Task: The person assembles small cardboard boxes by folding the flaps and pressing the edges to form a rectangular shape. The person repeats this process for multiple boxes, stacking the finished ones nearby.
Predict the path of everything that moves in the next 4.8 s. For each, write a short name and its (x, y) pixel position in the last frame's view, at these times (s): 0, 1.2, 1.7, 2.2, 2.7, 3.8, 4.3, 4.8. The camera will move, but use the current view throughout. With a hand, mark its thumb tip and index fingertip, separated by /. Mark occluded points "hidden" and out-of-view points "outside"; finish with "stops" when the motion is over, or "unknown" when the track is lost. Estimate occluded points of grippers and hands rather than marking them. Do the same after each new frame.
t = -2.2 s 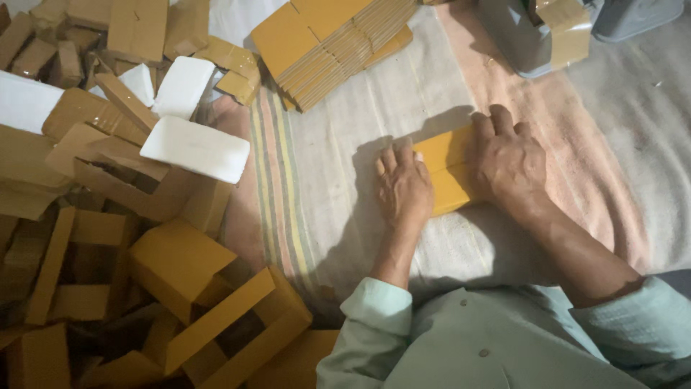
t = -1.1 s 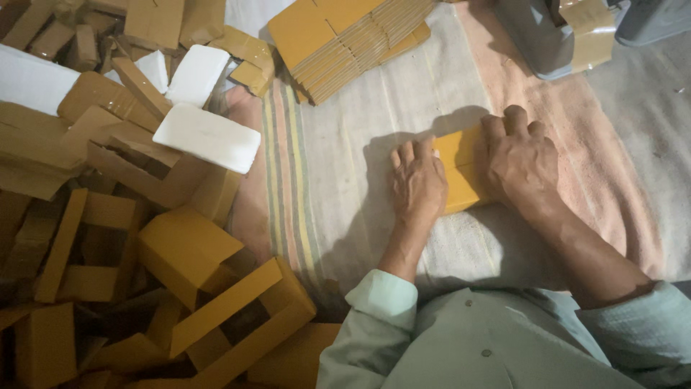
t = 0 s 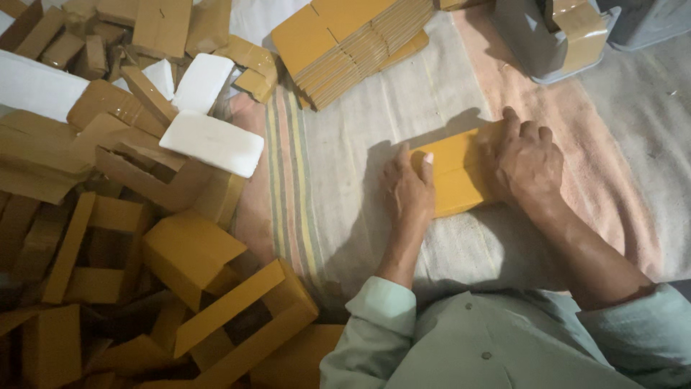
small yellow cardboard box: (462, 172) (458, 139) (467, 191) (461, 198) (461, 197) stops
left hand: (436, 157)/(399, 143) (421, 176)/(389, 139) (412, 181)/(409, 187) (456, 190)/(418, 158) (450, 189)/(417, 172) (451, 181)/(422, 155) (435, 173)/(420, 157) (444, 178)/(417, 162)
right hand: (477, 145)/(513, 110) (501, 159)/(502, 101) (526, 178)/(524, 168) (479, 169)/(480, 140) (463, 177)/(484, 143) (485, 168)/(494, 143) (487, 162)/(489, 141) (460, 172)/(492, 144)

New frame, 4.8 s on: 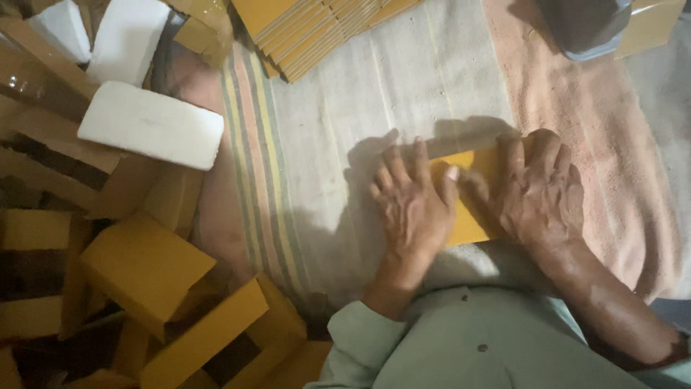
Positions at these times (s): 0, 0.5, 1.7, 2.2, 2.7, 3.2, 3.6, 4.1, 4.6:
small yellow cardboard box: (473, 197) (480, 194) (462, 197) (467, 194) (469, 193) (471, 206) (459, 163) (467, 170) (468, 179)
left hand: (448, 175)/(415, 150) (462, 166)/(425, 136) (437, 200)/(398, 162) (428, 191)/(401, 158) (425, 174)/(396, 161) (433, 218)/(394, 167) (435, 204)/(415, 167) (432, 159)/(399, 137) (466, 163)/(417, 148)
right hand: (470, 175)/(511, 139) (507, 161)/(507, 136) (459, 185)/(480, 136) (481, 163)/(503, 119) (499, 149)/(518, 132) (506, 171)/(534, 131) (502, 174)/(521, 153) (488, 144)/(523, 98) (495, 139)/(519, 132)

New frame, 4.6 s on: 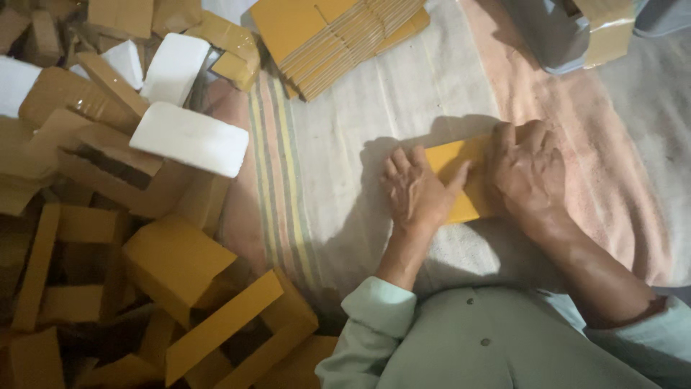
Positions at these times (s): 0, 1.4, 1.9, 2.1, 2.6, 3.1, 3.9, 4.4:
left hand: (462, 164)/(419, 154) (477, 156)/(470, 142) (424, 165)/(405, 144) (423, 161)/(406, 141) (473, 202)/(456, 158) (438, 196)/(424, 159) (443, 171)/(426, 140) (434, 167)/(418, 142)
right hand: (489, 143)/(509, 136) (497, 159)/(506, 128) (448, 155)/(478, 123) (428, 169)/(442, 136) (471, 188)/(478, 137) (499, 190)/(498, 140) (481, 155)/(509, 121) (473, 152)/(515, 120)

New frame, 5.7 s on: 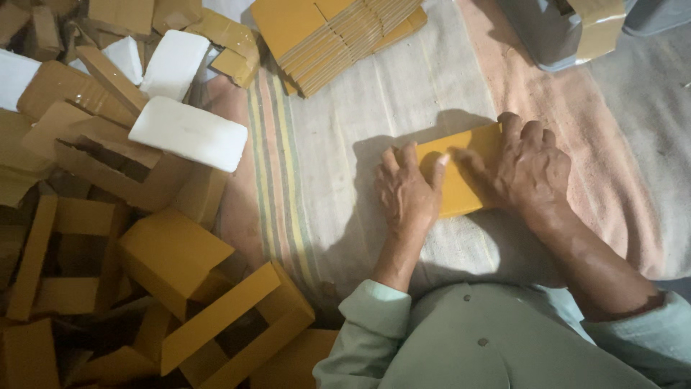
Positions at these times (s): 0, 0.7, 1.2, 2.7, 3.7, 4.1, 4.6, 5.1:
small yellow cardboard box: (313, 17) (313, 17) (313, 17) outside outside outside (510, 103) (512, 161)
left hand: (442, 162)/(410, 148) (428, 161)/(406, 142) (429, 179)/(386, 154) outside (355, 38)/(326, 24) (403, 134)/(390, 146) (467, 130)/(461, 110) (451, 152)/(424, 115)
right hand: (462, 157)/(510, 124) (483, 142)/(513, 115) (510, 184)/(524, 131) (398, 113)/(395, 111) (404, 89)/(393, 98) (456, 100)/(454, 64) (474, 160)/(461, 128) (513, 174)/(518, 123)

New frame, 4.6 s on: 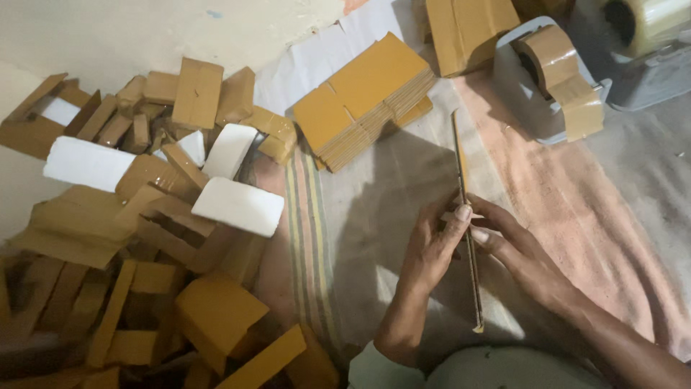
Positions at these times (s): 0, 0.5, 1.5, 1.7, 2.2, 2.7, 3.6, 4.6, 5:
small yellow cardboard box: (466, 216) (479, 247) (440, 232) (445, 233) (448, 228) (449, 224) (449, 233) (457, 236) (453, 231)
left hand: (466, 211)/(465, 188) (457, 227)/(432, 194) (438, 260)/(406, 252) (441, 262)/(416, 250) (427, 264)/(417, 228) (406, 240)/(398, 216) (425, 240)/(406, 217) (437, 193)/(424, 166) (426, 193)/(416, 199)
right hand: (479, 233)/(469, 201) (520, 246)/(519, 198) (506, 230)/(519, 181) (489, 252)/(483, 223) (501, 242)/(502, 225) (516, 217)/(519, 226) (489, 229)/(496, 200) (445, 191)/(456, 163) (466, 189)/(489, 175)

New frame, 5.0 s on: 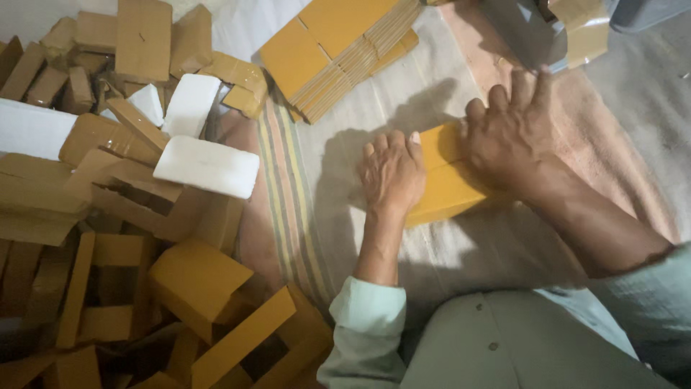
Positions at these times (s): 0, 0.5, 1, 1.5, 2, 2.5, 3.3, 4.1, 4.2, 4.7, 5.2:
left hand: (414, 135)/(402, 143) (410, 134)/(402, 142) (417, 128)/(411, 142) (450, 195)/(429, 142) (444, 216)/(417, 146) (448, 216)/(407, 150) (417, 175)/(386, 146) (416, 133)/(409, 142) (417, 132)/(408, 144) (432, 164)/(401, 137) (459, 223)/(420, 159)
right hand: (458, 126)/(481, 111) (458, 123)/(473, 122) (457, 123)/(474, 116) (450, 218)/(443, 125) (457, 197)/(451, 137) (452, 209)/(456, 134) (448, 155)/(456, 114) (428, 128)/(444, 132) (436, 130)/(452, 128) (474, 138)/(477, 104) (485, 202)/(459, 139)

